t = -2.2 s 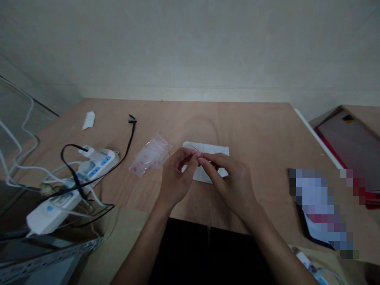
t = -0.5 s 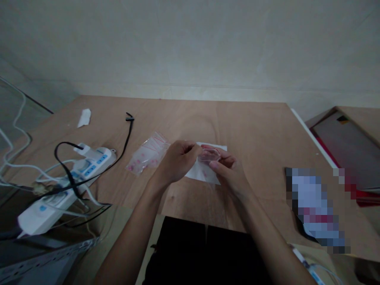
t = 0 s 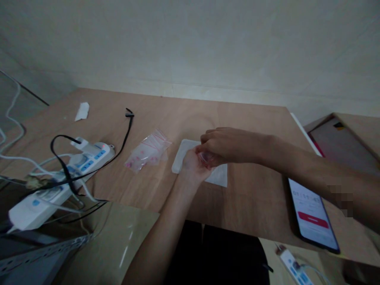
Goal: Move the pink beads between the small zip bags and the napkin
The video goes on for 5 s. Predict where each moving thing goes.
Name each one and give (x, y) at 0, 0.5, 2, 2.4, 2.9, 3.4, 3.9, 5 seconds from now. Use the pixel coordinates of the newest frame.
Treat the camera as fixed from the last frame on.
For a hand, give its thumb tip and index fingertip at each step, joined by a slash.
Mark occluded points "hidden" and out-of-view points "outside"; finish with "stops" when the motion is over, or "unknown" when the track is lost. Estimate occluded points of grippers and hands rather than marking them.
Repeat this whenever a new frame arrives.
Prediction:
small clear zip bag: (206, 157) (211, 146) (251, 157) (253, 156) (257, 160) stops
small clear zip bag: hidden hidden (151, 147) (147, 148) (166, 155) (210, 159) (216, 163) (222, 167)
right hand: (210, 159)/(208, 161) (208, 157)/(204, 145) (239, 148)/(247, 138) (242, 147)/(248, 138) (180, 153)/(176, 157) (212, 167)/(199, 158) (213, 168)/(205, 156) (213, 181)/(214, 150)

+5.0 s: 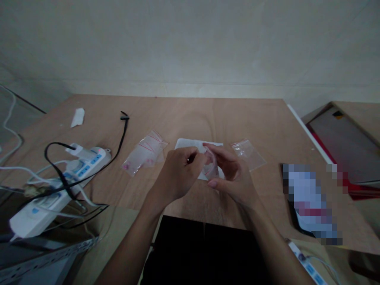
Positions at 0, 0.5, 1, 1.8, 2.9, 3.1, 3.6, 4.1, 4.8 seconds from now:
small clear zip bag: (208, 165) (213, 149) (200, 162) (244, 154) (250, 157) stops
small clear zip bag: hidden hidden hidden hidden (148, 150) (134, 155) (199, 182) (208, 172) (216, 173)
bunch of pink beads: hidden (226, 154) (199, 165) hidden (194, 153) (194, 153) (194, 153) (194, 153) hidden
left hand: (202, 156)/(192, 170) (186, 137)/(192, 146) unknown
right hand: (203, 180)/(204, 148) (201, 157)/(201, 150) (205, 159)/(206, 161) (236, 152)/(243, 142) (231, 202)/(221, 190) (218, 202)/(209, 191) (199, 178)/(190, 172) (217, 170)/(209, 167) (205, 201)/(205, 158)

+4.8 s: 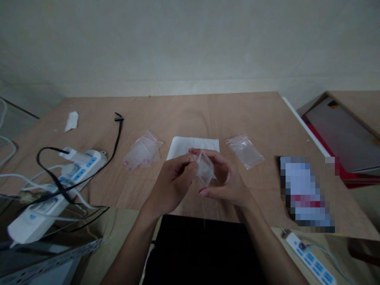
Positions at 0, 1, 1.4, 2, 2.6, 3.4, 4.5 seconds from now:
small clear zip bag: (205, 169) (196, 162) (191, 149) (239, 149) (241, 147) (244, 154) (244, 154)
small clear zip bag: hidden hidden hidden hidden (146, 149) (158, 167) (207, 176)
bunch of pink beads: hidden (198, 166) (194, 153) (191, 154) (188, 155) hidden hidden
right hand: (197, 197)/(197, 154) (199, 154)/(202, 160) (182, 143)/(192, 140) (233, 149)/(239, 139) (234, 147)/(245, 134) (165, 166)/(161, 170) (206, 209)/(199, 160)

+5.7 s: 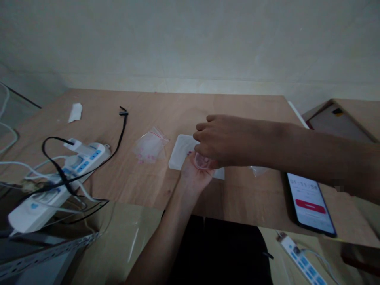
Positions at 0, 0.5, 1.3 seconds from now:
small clear zip bag: (202, 161) (247, 149) (245, 150)
bunch of pink beads: (201, 165) (199, 157) (195, 147)
left hand: (201, 150)/(202, 152) (201, 141)/(201, 148) (164, 135)/(159, 146)
right hand: (202, 165)/(208, 159) (244, 148)/(252, 133) (243, 152)/(251, 136)

